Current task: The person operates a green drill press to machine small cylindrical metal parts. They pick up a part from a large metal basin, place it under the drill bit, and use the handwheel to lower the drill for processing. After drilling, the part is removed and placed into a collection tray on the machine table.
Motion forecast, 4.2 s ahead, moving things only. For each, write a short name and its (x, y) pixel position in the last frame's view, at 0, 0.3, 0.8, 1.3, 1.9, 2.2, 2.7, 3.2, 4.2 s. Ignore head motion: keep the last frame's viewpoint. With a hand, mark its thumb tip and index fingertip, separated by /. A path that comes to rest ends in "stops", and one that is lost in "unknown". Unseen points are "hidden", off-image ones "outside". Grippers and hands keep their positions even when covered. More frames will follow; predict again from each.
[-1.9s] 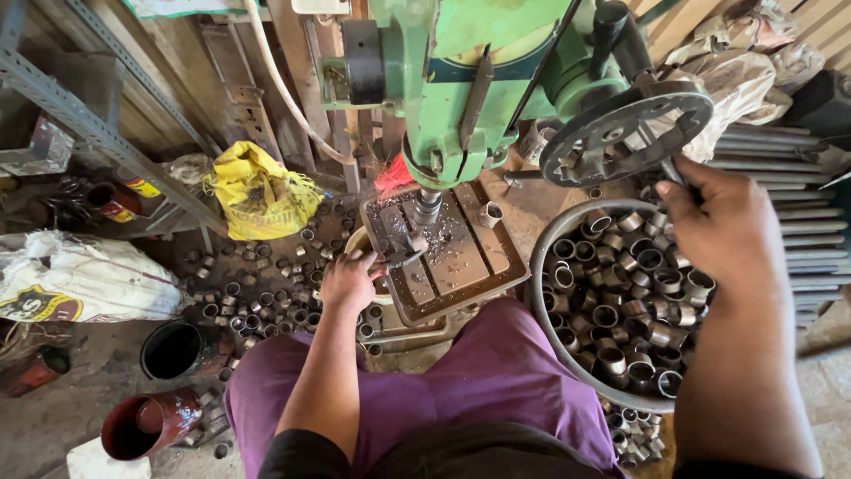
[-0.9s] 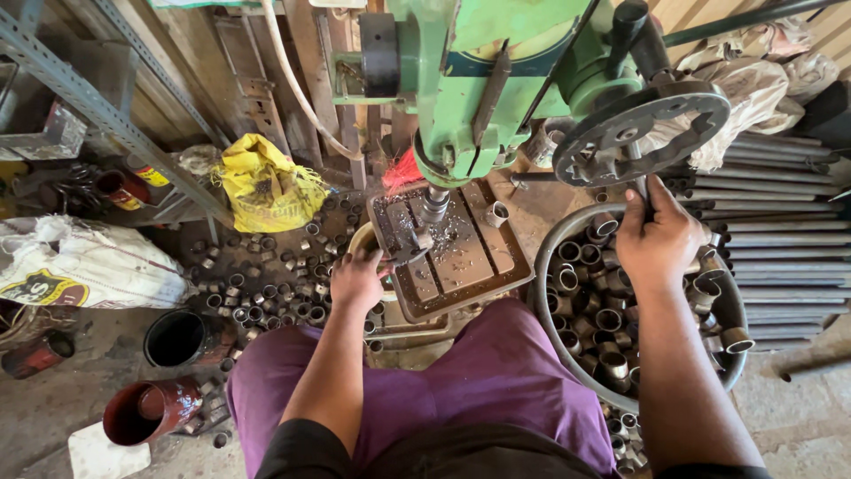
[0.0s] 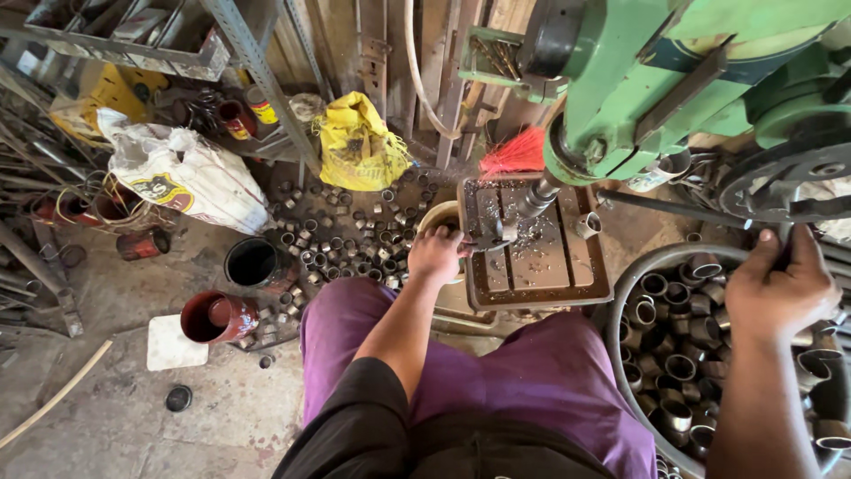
red-handled pliers: (480, 246) (479, 246) (475, 249) (474, 249) (474, 252) (473, 250) (473, 253) (469, 253) (339, 258)
drill press handwheel with feed levers: (802, 176) (831, 176) (808, 191) (806, 191) (775, 198) (782, 188) (764, 186) (816, 179) (816, 179)
left hand: (470, 251)/(459, 237) (466, 250)/(455, 241) (464, 255)/(456, 242) (461, 256)/(454, 245) (463, 257)/(453, 243) (461, 256)/(452, 243) (461, 259)/(452, 246) (459, 259)/(451, 241) (387, 268)/(375, 256)
right hand: (773, 248)/(779, 232) (762, 241)/(779, 231) (799, 196)/(756, 206) outside (762, 256)/(758, 238) (771, 245)/(773, 239) (720, 232)/(720, 231) outside (629, 332)/(649, 326)

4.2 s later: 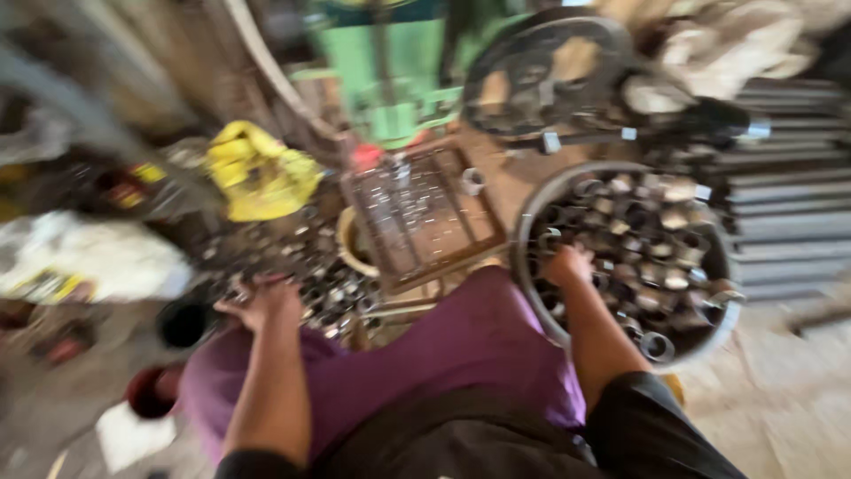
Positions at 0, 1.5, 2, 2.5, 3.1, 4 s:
red-handled pliers: (245, 294) (427, 273) (417, 272) (373, 244) (377, 239) (377, 237)
short metal pipe sleeve: hidden (482, 254) (453, 254) (395, 221) stops
drill press handwheel with feed levers: (548, 77) (548, 77) (548, 77) (548, 77) (564, 84) (556, 83)
left hand: (298, 286)/(284, 279) (402, 282)/(402, 273) (399, 286)/(401, 277) (367, 251)/(357, 238) stops
right hand: (539, 259)/(556, 248) (492, 242)/(468, 226) (456, 239)/(445, 230) (591, 218)/(592, 212) (607, 160)/(607, 112) (582, 149)/(592, 127)

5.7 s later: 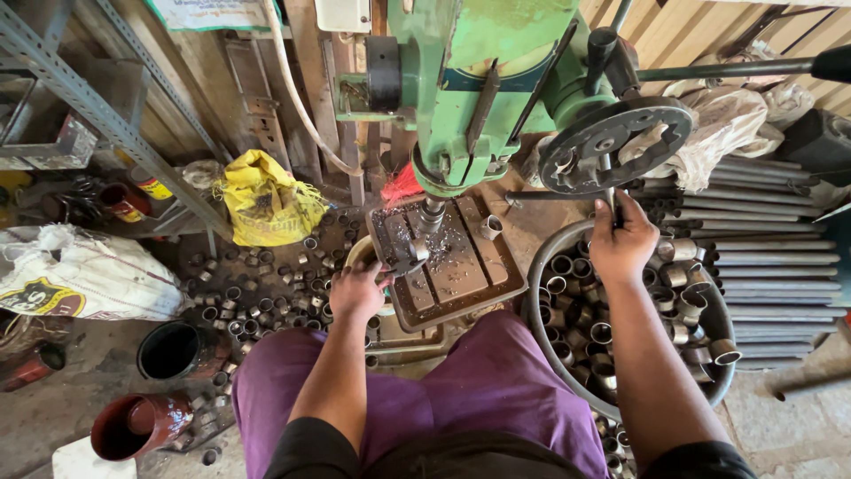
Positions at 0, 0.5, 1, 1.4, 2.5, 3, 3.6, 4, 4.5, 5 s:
red-handled pliers: (399, 269) (399, 264) (397, 267) (396, 267) (397, 271) (398, 270) (390, 280) (364, 291) (359, 282) (351, 283)
short metal pipe sleeve: (419, 249) (420, 245) (420, 247) (417, 248) (420, 252) (421, 249) (412, 258) (386, 250) (372, 235) (366, 231)
left hand: (391, 279)/(383, 265) (386, 276)/(381, 269) (390, 276)/(383, 268) (387, 277)/(380, 269) (386, 279)/(380, 272) (392, 281)/(385, 272) (372, 302)/(370, 280) (362, 314)/(373, 293) (359, 313)/(372, 293) (352, 311)/(363, 282)
right hand: (600, 202)/(607, 190) (590, 198)/(590, 208) (635, 21)/(615, 7) (650, 123)/(637, 101) (600, 195)/(597, 194) (692, 208)/(787, 170) (658, 247)/(724, 216) (595, 263)/(626, 229) (540, 299)/(550, 267) (507, 328)/(511, 288)

